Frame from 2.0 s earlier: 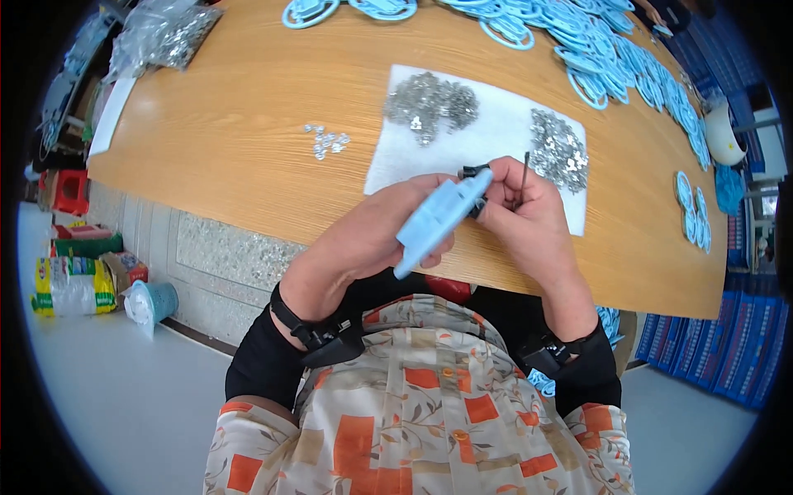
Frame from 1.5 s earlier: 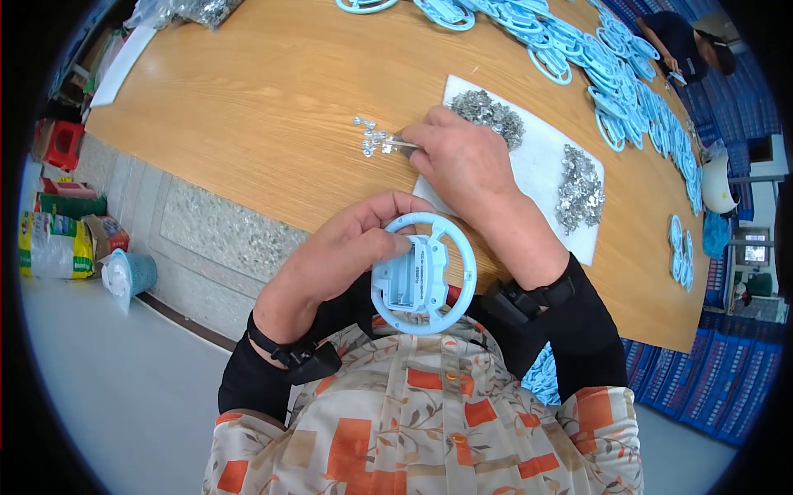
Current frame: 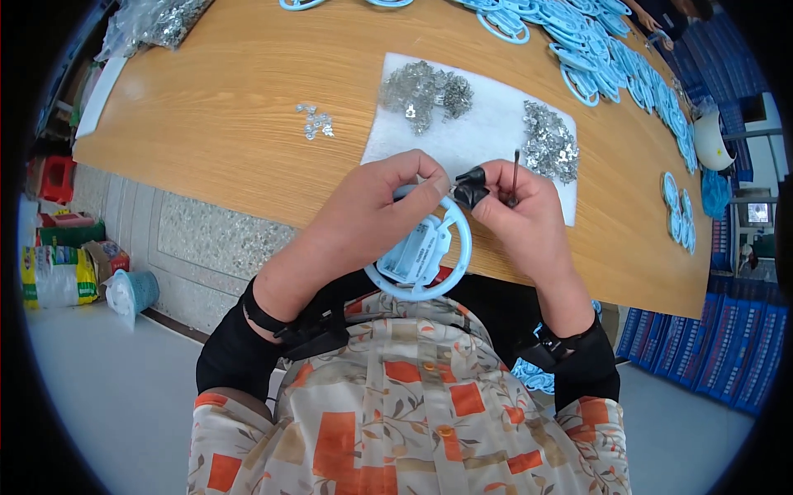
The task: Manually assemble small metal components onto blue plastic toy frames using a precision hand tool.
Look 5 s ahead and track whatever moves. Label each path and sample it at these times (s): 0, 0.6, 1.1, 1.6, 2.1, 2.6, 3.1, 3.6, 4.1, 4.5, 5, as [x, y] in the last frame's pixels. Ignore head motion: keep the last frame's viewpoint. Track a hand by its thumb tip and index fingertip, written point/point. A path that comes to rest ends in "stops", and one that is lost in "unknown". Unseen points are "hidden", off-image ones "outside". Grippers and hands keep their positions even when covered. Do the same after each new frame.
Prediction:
light blue plastic steering wheel frame: [418, 245] [433, 202] [436, 205] [435, 206] [439, 203] [437, 203] [436, 203] [435, 201] [430, 202] [418, 200] [421, 204]
thin metal hand tool: [515, 177] [498, 191] [470, 174] [465, 191] [469, 175] [473, 184] [497, 161] [493, 172] [497, 116] [491, 121] [465, 168]
small metal spring contact: hidden hidden hidden hidden hidden hidden hidden hidden [459, 134] [456, 142] [439, 175]
left hand: [444, 190]/[443, 197] [432, 149]/[439, 148] [431, 153]/[437, 150] [433, 152]/[437, 152] [433, 151]/[436, 148] [432, 151]/[435, 149] [432, 150]/[434, 152] [430, 149]/[434, 149] [454, 145]/[458, 150] [450, 151]/[448, 154] [427, 148]/[419, 150]
right hand: [470, 202]/[468, 192] [473, 198]/[478, 178] [470, 189]/[479, 175] [463, 204]/[463, 179] [476, 214]/[464, 172] [486, 207]/[475, 170] [500, 190]/[493, 161] [503, 192]/[494, 175] [475, 138]/[465, 134] [472, 148]/[462, 142] [459, 188]/[459, 174]

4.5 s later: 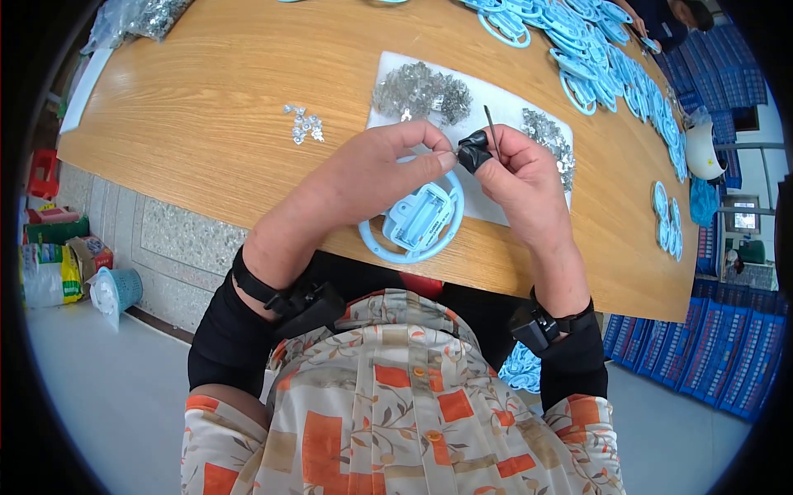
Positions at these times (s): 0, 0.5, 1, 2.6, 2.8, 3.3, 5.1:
light blue plastic steering wheel frame: [413, 212] [414, 214] [415, 213] [410, 206] [414, 209] [472, 241] outside
thin metal hand tool: [493, 132] [463, 180] [435, 207] hidden [488, 194] [534, 199] hidden
small metal spring contact: [455, 152] [435, 185] hidden hidden hidden hidden hidden
left hand: [449, 163]/[445, 164] [424, 156]/[414, 156] [419, 155]/[412, 156] [420, 151]/[413, 153] [419, 153]/[421, 161] [465, 203]/[476, 186] outside
right hand: [471, 160]/[461, 153] [455, 200]/[455, 185] [448, 223]/[448, 201] [462, 197]/[452, 193] [489, 206]/[483, 191] [527, 224]/[510, 229] [582, 359]/[580, 356]

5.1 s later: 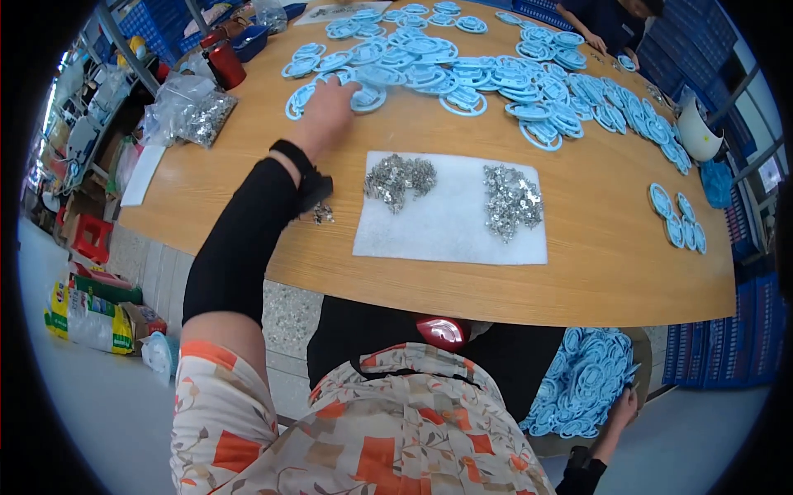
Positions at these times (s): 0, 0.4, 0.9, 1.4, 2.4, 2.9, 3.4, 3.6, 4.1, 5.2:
light blue plastic steering wheel frame: [357, 97] [358, 67] [412, 233] [427, 288] [434, 274] [436, 264] [436, 263] [439, 266] [438, 241] [418, 261]
thin metal hand tool: hidden hidden [490, 199] [478, 199] [478, 197] [486, 198] [479, 203] [487, 205] [492, 229] [472, 245]
small metal double contact plate: hidden hidden hidden [467, 212] [465, 215] [467, 215] [465, 224] [466, 223] [467, 250] [445, 245]
left hand: [344, 105]/[348, 97] [354, 75]/[351, 69] [385, 194]/[409, 199] [420, 254]/[439, 256] [448, 227]/[450, 224] [456, 222]/[454, 217] [457, 222]/[453, 221] [454, 221]/[453, 221] [424, 210]/[438, 205] [437, 217]/[421, 228]
right hand: [625, 383]/[624, 380] [599, 286]/[599, 270] [503, 209]/[497, 194] [489, 213]/[484, 201] [485, 220]/[484, 211] [488, 223]/[489, 213] [481, 229]/[482, 227] [482, 228]/[482, 226] [478, 256]/[470, 254] [465, 255]/[464, 241]

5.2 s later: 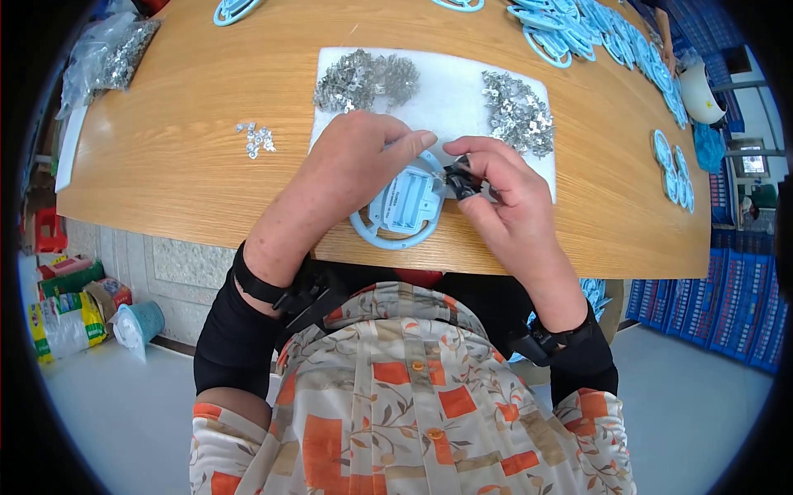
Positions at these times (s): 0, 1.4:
thin metal hand tool: [477, 183] [431, 176]
left hand: [428, 140]/[401, 152] [395, 146]/[411, 146]
right hand: [467, 195]/[467, 176] [459, 207]/[442, 175]

